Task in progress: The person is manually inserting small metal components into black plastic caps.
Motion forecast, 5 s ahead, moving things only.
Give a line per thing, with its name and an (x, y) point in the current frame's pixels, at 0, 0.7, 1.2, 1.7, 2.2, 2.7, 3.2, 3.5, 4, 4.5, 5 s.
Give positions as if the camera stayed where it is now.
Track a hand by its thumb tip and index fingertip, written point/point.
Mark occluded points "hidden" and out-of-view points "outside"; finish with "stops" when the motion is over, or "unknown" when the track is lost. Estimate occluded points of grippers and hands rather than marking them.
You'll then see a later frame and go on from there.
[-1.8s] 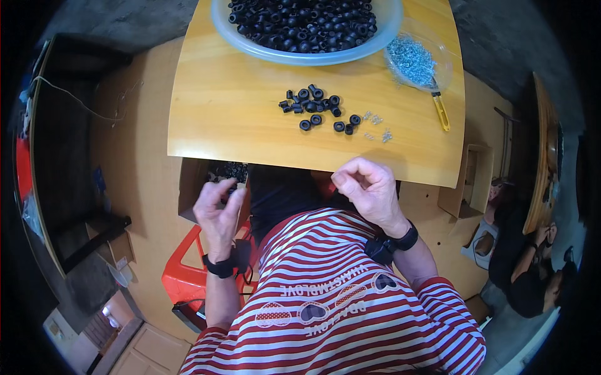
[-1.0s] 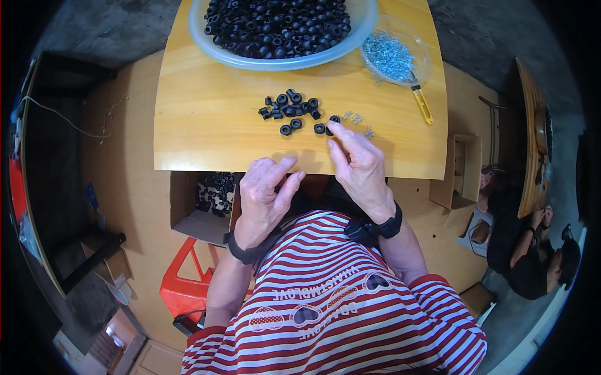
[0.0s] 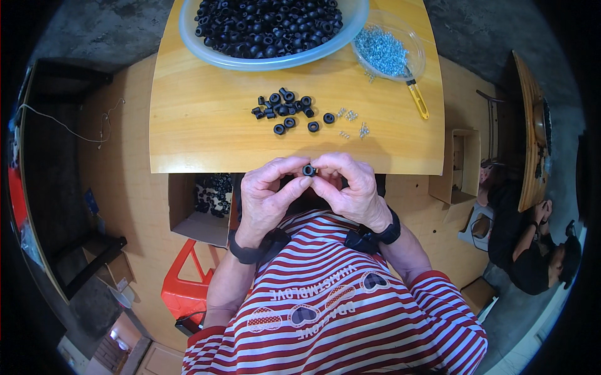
black plastic cap: (308, 170) (308, 176) (306, 175) (307, 179) (313, 184) (312, 187) (308, 183) (301, 179) (292, 172) (281, 173) (276, 173)
small metal spring: (345, 135) (345, 135) (340, 138) (313, 179) (314, 183) (315, 187) (306, 180) (300, 176) (292, 171) (280, 172) (275, 172)
left hand: (308, 183)/(306, 157) (309, 188)/(309, 168) (308, 188)/(305, 167) (308, 190)/(304, 173) (313, 194)/(310, 177) (315, 199)/(310, 180) (312, 194)/(310, 173) (306, 191)/(303, 170) (294, 183)/(291, 164) (287, 183)/(279, 163) (281, 183)/(274, 165)
right hand: (312, 179)/(315, 165) (335, 159)/(336, 151) (346, 144)/(348, 137) (320, 184)/(318, 178) (316, 186)/(321, 180) (325, 171)/(318, 180) (315, 179)/(313, 177) (306, 179)/(309, 175) (307, 120)/(302, 101) (268, 119)/(265, 108) (273, 128)/(271, 123)

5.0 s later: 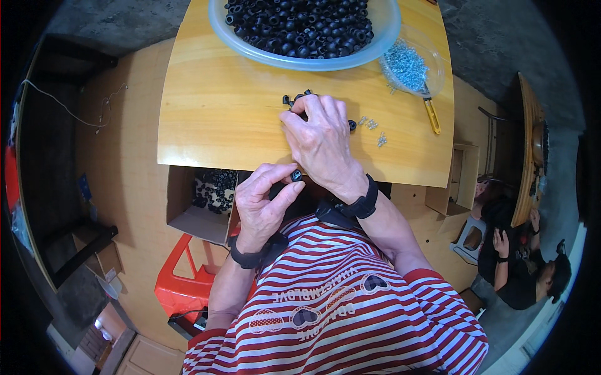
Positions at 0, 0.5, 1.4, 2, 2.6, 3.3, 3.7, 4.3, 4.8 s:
black plastic cap: (296, 175) (301, 177) (321, 181) (328, 181) (325, 181) (329, 183) (329, 184) (332, 189) (332, 191)
small metal spring: (297, 174) (302, 177) (322, 180) (329, 181) (326, 180) hidden hidden hidden hidden
small black plastic plunger: hidden hidden (343, 169) (343, 180) (342, 182) (340, 184) (339, 185) (338, 189) hidden
left hand: (299, 186)/(294, 167) (305, 188)/(301, 169) (323, 192)/(322, 171) (329, 193)/(330, 171) (326, 194)/(327, 171) (330, 194)/(330, 176) (330, 195)/(330, 176) (332, 197)/(333, 182) (331, 200)/(334, 183)
right hand: (294, 129)/(293, 124) (301, 133)/(299, 130) (347, 174)/(339, 159) (352, 181)/(345, 172) (350, 183)/(344, 176) (344, 188)/(341, 181) (344, 188)/(340, 180) (343, 190)/(340, 186) unknown

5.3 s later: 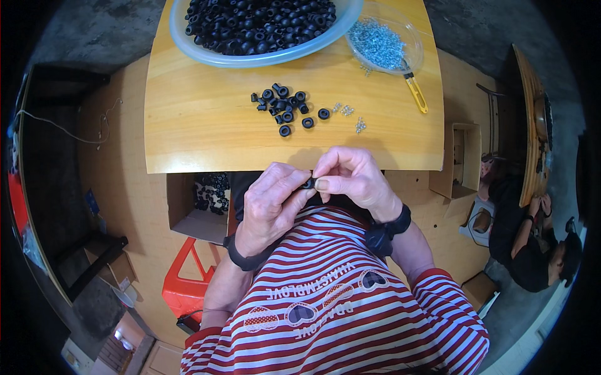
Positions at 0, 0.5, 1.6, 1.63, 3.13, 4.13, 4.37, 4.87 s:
black plastic cap: (309, 184) (317, 195) hidden hidden hidden hidden hidden hidden
black plastic cap: (285, 130) (285, 130) (285, 130) (285, 130) (285, 130) (287, 136) (288, 143) (300, 177)
left hand: (312, 192)/(310, 175) (321, 205)/(318, 182) (319, 217)/(320, 202) (319, 217)/(320, 202) (248, 198)/(244, 185) (290, 142)/(281, 129) (289, 153)/(283, 139) (297, 183)/(296, 168)
right hand: (320, 183)/(316, 176) (321, 193)/(312, 195) (311, 219)/(293, 207) (312, 219)/(292, 206) (301, 194)/(306, 199) (317, 155)/(326, 160) (316, 153)/(326, 158) (306, 186)/(298, 167)

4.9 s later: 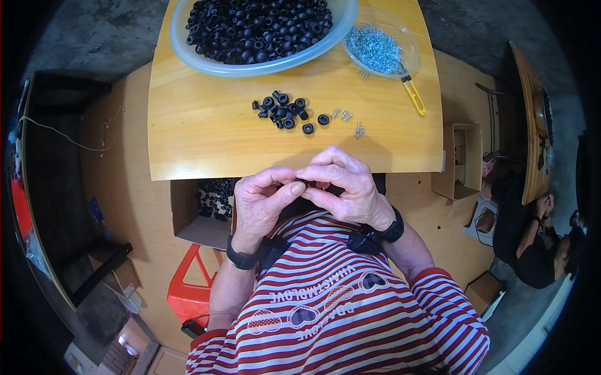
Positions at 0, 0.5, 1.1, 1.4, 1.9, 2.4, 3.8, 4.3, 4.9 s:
small metal spring: hidden hidden hidden hidden hidden hidden hidden (352, 126) (316, 177)
right hand: (307, 191)/(299, 172) (308, 194)/(304, 176) (320, 180)/(319, 169) (367, 139)/(370, 129) (355, 142)/(363, 137) (354, 146)/(357, 141) (352, 140)/(356, 137) (357, 133)/(359, 127) (327, 178)/(327, 172)

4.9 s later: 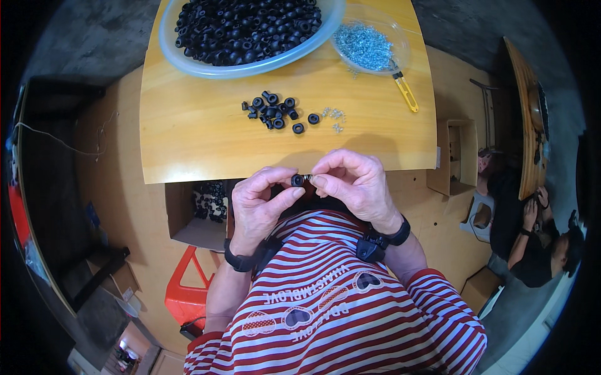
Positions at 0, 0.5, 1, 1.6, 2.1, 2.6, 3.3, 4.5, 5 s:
black plastic cap: (297, 180) (299, 183) (298, 187) (275, 177) (275, 178) (275, 176) (285, 181) (298, 185) (300, 186)
small metal spring: (307, 177) hidden hidden (276, 176) (276, 177) (276, 175) (287, 179) (300, 184) (302, 185)
small black plastic plunger: (269, 125) (269, 125) (269, 125) (264, 120) (273, 135) (282, 150) (306, 172) (314, 179) (315, 179)
left hand: (300, 192)/(295, 172) (304, 194)/(298, 176) (303, 197)/(298, 176) (281, 187)/(271, 170) (281, 189)/(271, 170) (279, 186)/(273, 168) (289, 191)/(281, 172) (302, 199)/(297, 176) (304, 199)/(301, 178)
right hand: (318, 178)/(318, 172) (306, 185)/(308, 181) (302, 183)/(304, 181) (280, 151)/(273, 122) (289, 168)/(281, 149) (291, 158)/(290, 143) (308, 176)/(306, 165) (321, 179)/(316, 170) (322, 182)/(318, 171)

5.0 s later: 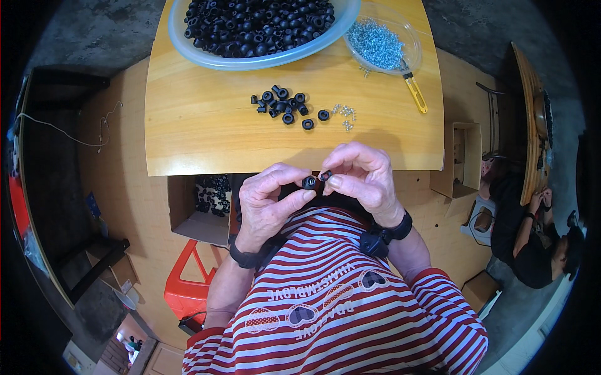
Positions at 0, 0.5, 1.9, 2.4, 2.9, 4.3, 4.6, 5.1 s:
black plastic cap: (309, 182) hidden (313, 180) (313, 180) (311, 180) (320, 187) (323, 195) hidden
right hand: (332, 179)/(328, 167) (335, 178)/(330, 168) (327, 181)/(325, 175) (329, 181)/(324, 175) (333, 179)/(329, 173) (332, 188)/(324, 181) (328, 197)/(317, 195) (319, 197)/(316, 198)

